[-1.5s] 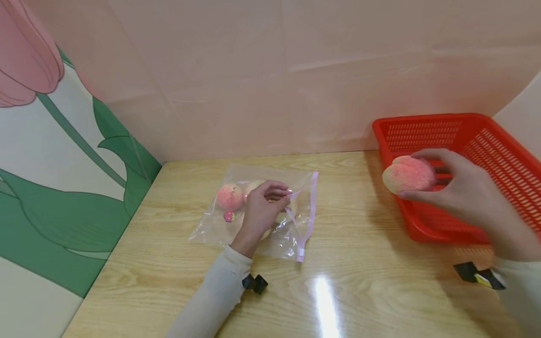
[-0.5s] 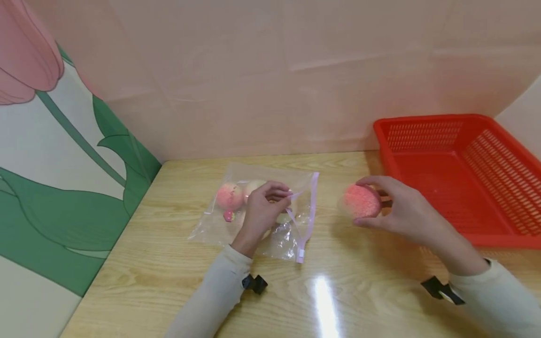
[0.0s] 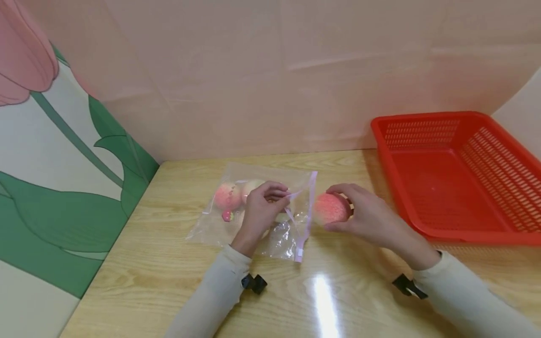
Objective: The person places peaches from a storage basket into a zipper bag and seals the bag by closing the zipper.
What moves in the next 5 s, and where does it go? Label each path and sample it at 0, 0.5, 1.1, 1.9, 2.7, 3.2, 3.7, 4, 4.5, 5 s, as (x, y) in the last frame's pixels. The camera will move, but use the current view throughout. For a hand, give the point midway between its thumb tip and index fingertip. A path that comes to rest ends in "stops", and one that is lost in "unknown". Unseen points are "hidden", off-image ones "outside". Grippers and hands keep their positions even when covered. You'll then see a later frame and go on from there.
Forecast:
pink and cream peach: (330, 209) (308, 217) (306, 221) (302, 218) (303, 220) (301, 213) (301, 210) (295, 212) (286, 214) (287, 213)
right hand: (336, 211) (314, 218) (319, 217) (324, 214) (331, 227) (324, 230) (324, 225) (320, 230) (314, 228) (319, 218)

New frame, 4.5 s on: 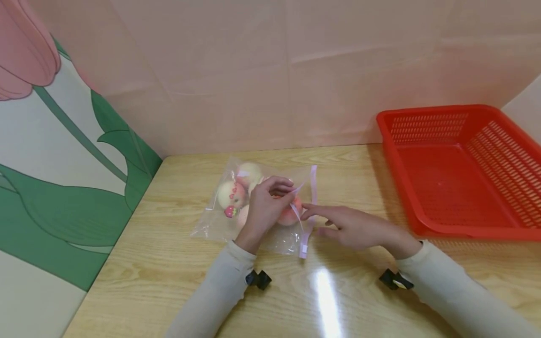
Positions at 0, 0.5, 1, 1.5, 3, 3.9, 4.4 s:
pink and cream peach: (289, 209) (290, 209) (283, 216) (282, 218) (293, 216) (293, 207) (292, 197)
clear zipper bag with pink zipper: (260, 206) (259, 206) (259, 206) (260, 206) (282, 203) (299, 192) (308, 186)
left hand: (305, 190) (305, 189) (305, 190) (306, 192) (312, 214) (309, 212) (299, 197)
right hand: (317, 224) (322, 214) (314, 216) (327, 185) (350, 185) (367, 211) (367, 211)

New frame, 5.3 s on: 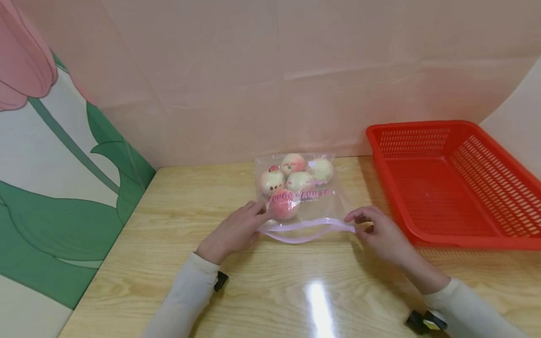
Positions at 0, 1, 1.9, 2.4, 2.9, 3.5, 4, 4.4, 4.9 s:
left hand: (278, 225) (262, 217) (259, 217) (260, 216) (259, 207) (261, 208) (255, 213) stops
right hand: (361, 227) (341, 227) (339, 225) (344, 215) (344, 204) (314, 210) (306, 209) (266, 214) (255, 219)

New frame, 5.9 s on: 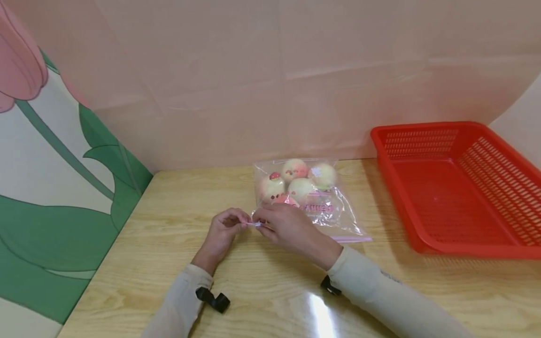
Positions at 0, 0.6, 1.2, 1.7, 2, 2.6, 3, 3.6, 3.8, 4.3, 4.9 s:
right hand: (265, 227) (267, 229) (267, 229) (273, 229) (276, 229) (281, 228) (283, 227) (286, 228) stops

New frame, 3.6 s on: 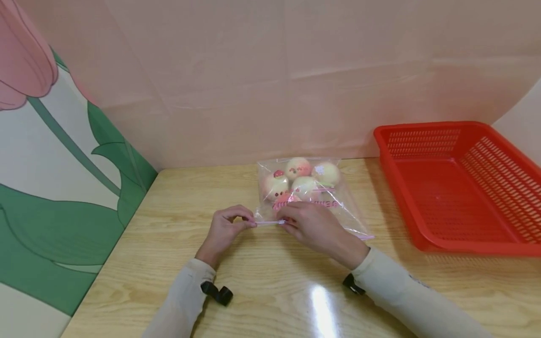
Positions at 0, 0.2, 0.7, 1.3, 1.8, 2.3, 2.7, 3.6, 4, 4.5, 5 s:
right hand: (290, 225) (290, 225) (292, 225) (293, 223) (290, 223) (292, 223) (294, 223) (303, 224) (306, 224) (310, 224) (315, 224)

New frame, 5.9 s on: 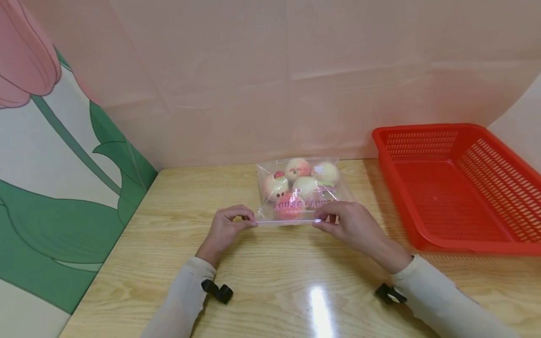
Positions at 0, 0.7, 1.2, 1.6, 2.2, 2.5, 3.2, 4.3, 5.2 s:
right hand: (324, 225) (333, 225) (340, 224) (347, 223) (347, 222) (349, 222) (354, 219) (357, 218) (363, 218)

